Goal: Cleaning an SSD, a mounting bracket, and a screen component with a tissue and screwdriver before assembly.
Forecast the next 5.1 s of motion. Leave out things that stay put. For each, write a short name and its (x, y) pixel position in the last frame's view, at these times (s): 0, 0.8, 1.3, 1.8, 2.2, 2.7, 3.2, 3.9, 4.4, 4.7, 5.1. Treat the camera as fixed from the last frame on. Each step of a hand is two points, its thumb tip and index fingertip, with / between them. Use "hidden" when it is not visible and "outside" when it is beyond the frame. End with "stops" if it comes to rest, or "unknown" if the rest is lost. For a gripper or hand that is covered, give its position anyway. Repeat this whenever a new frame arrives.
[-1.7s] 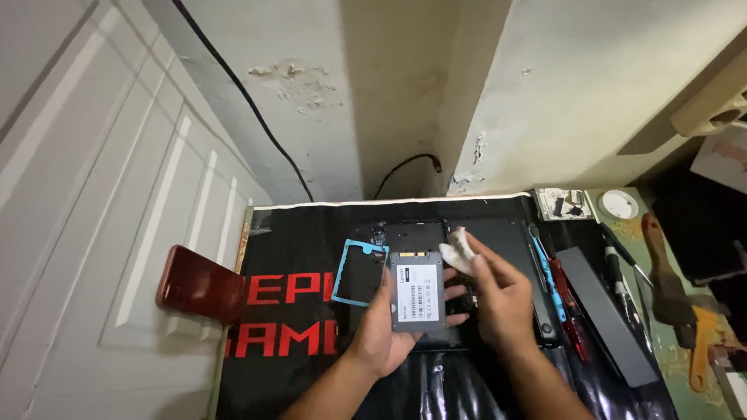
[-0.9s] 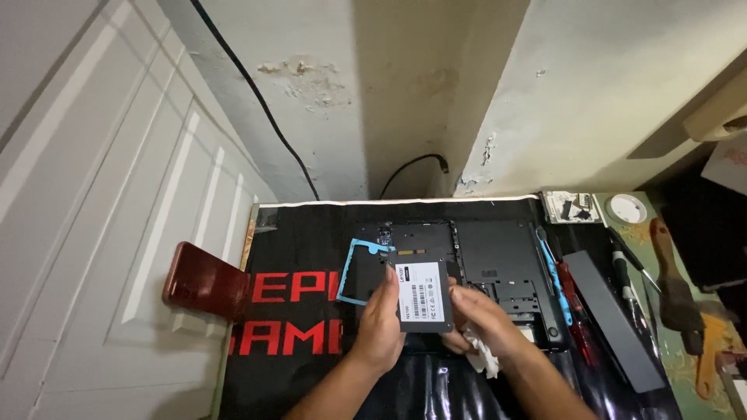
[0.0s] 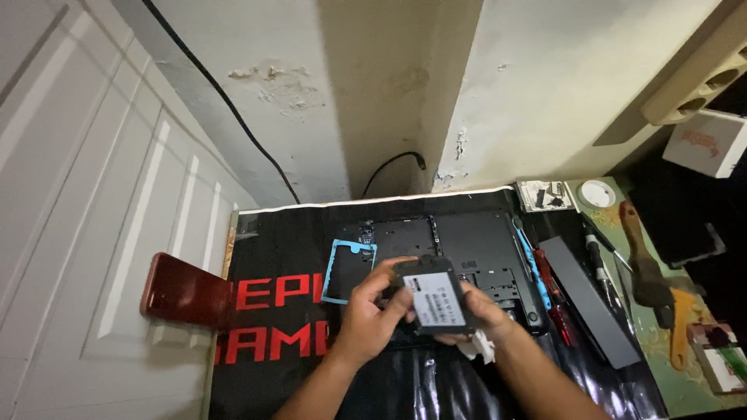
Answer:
gray Lexar SSD: (433, 297) (550, 194) stops
crumpled white tissue: (476, 346) hidden hidden (557, 261) (558, 251) (576, 267) (597, 283) stops
blue mounting bracket: (349, 272) (349, 272) (354, 273) (354, 274) (355, 274) (361, 273) (369, 276) (392, 304) (392, 297) (391, 287) (382, 284)
blue toothbrush: (532, 265) (532, 265) (532, 265) (532, 265) (532, 265) (532, 265) (532, 238) (454, 242) (419, 265) (425, 250) (421, 255)
left hand: (411, 291)/(419, 272) (320, 239)/(332, 232) (335, 240)/(329, 234) (336, 244)/(327, 241) (339, 244)/(336, 246) (346, 244)/(344, 239) (359, 247)/(368, 245) (380, 263)/(385, 280) (377, 261)/(386, 273) stops
right hand: (468, 300)/(422, 301) (559, 215)/(554, 178) (556, 212)/(553, 177) (526, 222)/(536, 240) (548, 251)/(559, 267) (540, 258)/(547, 257) (527, 257)/(541, 260) (463, 259)/(458, 241) (434, 290)/(429, 267) (441, 276)/(435, 254) (436, 276)/(431, 253)

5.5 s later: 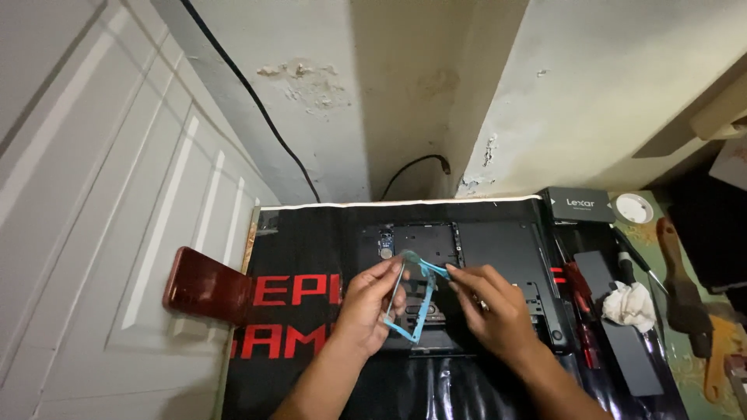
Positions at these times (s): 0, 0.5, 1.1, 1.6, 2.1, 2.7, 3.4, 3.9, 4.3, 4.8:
blue mounting bracket: (410, 300) (402, 304) (408, 287) (410, 289) (415, 283) (417, 282) (432, 301) (439, 305) (435, 308) (410, 289)
blue toothbrush: (441, 272) (438, 273) (414, 305) (418, 306) (445, 264) (475, 251) (489, 260) (494, 258) (479, 261) (449, 255)
left hand: (400, 267)/(409, 258) (399, 265)/(420, 256) (367, 256)/(407, 237) (357, 254)/(412, 238) (398, 269)/(413, 240) (404, 271)/(417, 243) (416, 280)/(428, 250) (417, 277)/(435, 284) (398, 274)/(412, 301) (377, 261)/(391, 283)
right hand: (452, 289)/(449, 267) (452, 292)/(447, 268) (432, 320)/(420, 298) (438, 316)/(423, 299) (462, 280)/(455, 258) (482, 267)/(479, 248) (458, 285)/(462, 286) (467, 280)/(466, 277) (456, 278)/(455, 275) (459, 283)/(453, 256)

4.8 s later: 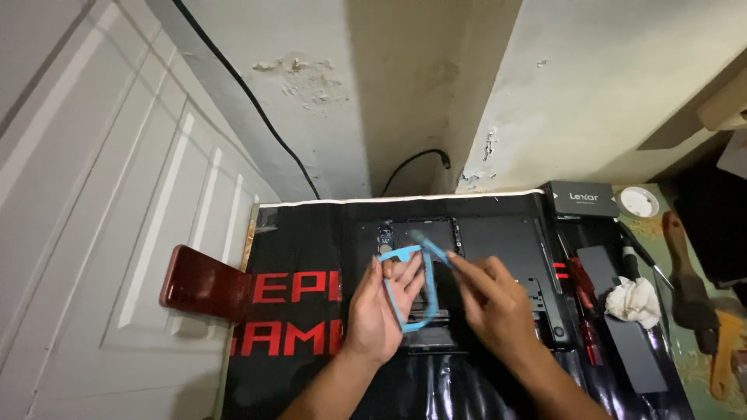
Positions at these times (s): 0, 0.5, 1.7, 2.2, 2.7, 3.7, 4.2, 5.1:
blue mounting bracket: (409, 288) (402, 281) (400, 283) (397, 289) (397, 287) (392, 284) (391, 280) (378, 263)
blue toothbrush: (442, 254) (443, 260) (449, 265) (444, 277) (446, 266) (434, 294) (440, 286) (444, 306)
left hand: (375, 259)/(389, 282) (376, 257)/(391, 270) (392, 256)/(407, 261) (392, 256)/(404, 265) (395, 257)/(408, 265) (393, 257)/(409, 255) (388, 257)/(404, 247) (371, 255)/(383, 232)
right hand: (458, 281)/(452, 254) (462, 282)/(453, 257) (468, 280)/(455, 261) (465, 289)/(450, 271) (469, 282)/(454, 264) (456, 303)/(435, 287) (460, 298)/(441, 278) (459, 311)/(439, 298)

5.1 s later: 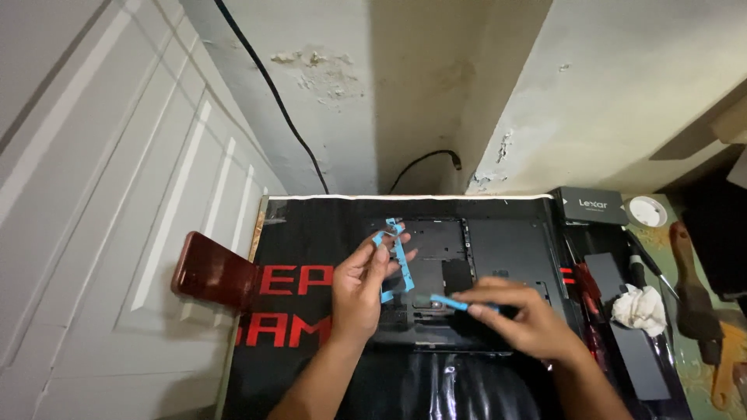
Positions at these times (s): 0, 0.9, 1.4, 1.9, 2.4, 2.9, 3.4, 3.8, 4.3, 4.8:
blue mounting bracket: (393, 259) (396, 260) (390, 259) (399, 261) (450, 290) (583, 224) (589, 207) (600, 208) stops
blue toothbrush: (455, 304) (457, 291) (442, 315) (496, 265) (491, 267) (595, 208) (593, 191) (560, 208) (505, 251) (666, 279)
left hand: (385, 251)/(398, 229) (382, 255)/(398, 233) (363, 242)/(382, 224) (369, 242)/(390, 229) (433, 276)/(451, 265) (421, 265)/(427, 268) (407, 256)/(412, 254) (403, 252)/(419, 260) (399, 251)/(398, 244) (389, 249)/(391, 236)
right hand: (470, 310)/(450, 297) (469, 301)/(453, 285) (457, 326)/(440, 310) (486, 281)/(492, 267) (473, 282)/(463, 275) (599, 227)/(601, 212) (605, 199)/(600, 190) (560, 225)/(557, 217) (494, 270)/(491, 250) (654, 296)/(655, 286)

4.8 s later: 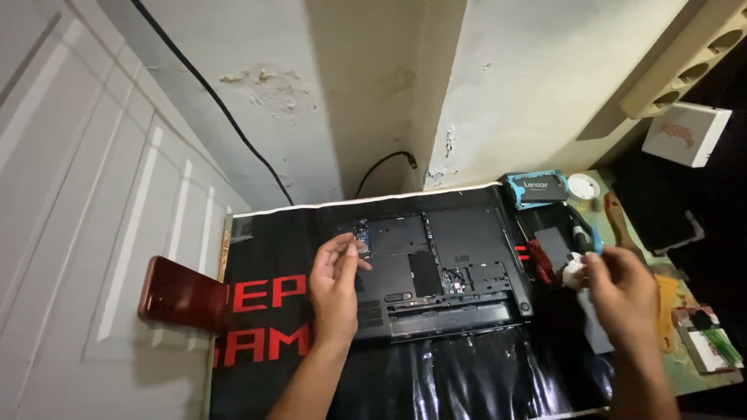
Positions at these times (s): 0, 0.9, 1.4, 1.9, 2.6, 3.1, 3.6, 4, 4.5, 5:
blue toothbrush: (598, 243) (586, 302) (689, 225) (659, 217) (479, 304) (390, 352) (447, 236) (470, 233) (504, 228) (504, 228)
silver-framed screen component: (658, 210) (658, 210) (658, 210) (662, 208) (466, 226) (348, 254) (339, 253) (342, 254) (347, 259) (354, 270)
left hand: (352, 249)/(353, 237) (361, 251)/(363, 240) (364, 255)/(366, 243) (364, 254)/(366, 243) (370, 277)/(395, 235) (302, 262)/(372, 232) (289, 252)/(358, 232) (296, 251)/(360, 230) (302, 257)/(360, 230) (309, 260)/(387, 251)
right hand: (590, 259)/(590, 251) (571, 327)/(601, 305) (683, 240)/(696, 237) (674, 226)/(695, 229) (501, 263)/(490, 262) (385, 323)/(385, 310) (445, 250)/(448, 239) (481, 248)/(487, 243) (577, 269)/(603, 259) (591, 280)/(593, 262)

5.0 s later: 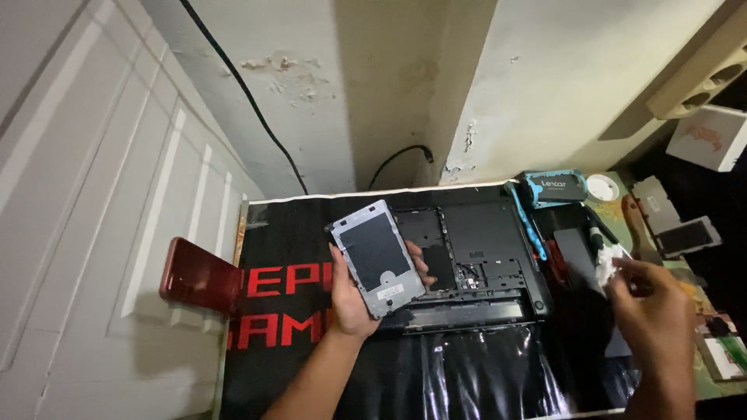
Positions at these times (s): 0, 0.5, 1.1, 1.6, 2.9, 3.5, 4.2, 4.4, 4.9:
crumpled white tissue: (608, 266) (484, 280) (443, 276) (432, 241) (438, 267) (425, 279) (409, 276) (409, 278) (408, 282)
left hand: (330, 248)/(409, 242) (322, 247)/(388, 220) (332, 245)/(404, 228) (318, 239)/(388, 223) (329, 243)/(394, 222) (331, 253)/(390, 229) (345, 262)/(410, 238) stops
right hand: (613, 281)/(616, 263) (495, 291)/(476, 267) (444, 292)/(437, 276) (428, 252)/(444, 217) (438, 276)/(441, 264) (418, 284)/(417, 266) (410, 282)/(410, 268) (409, 286)/(409, 273) (409, 291)/(410, 276)

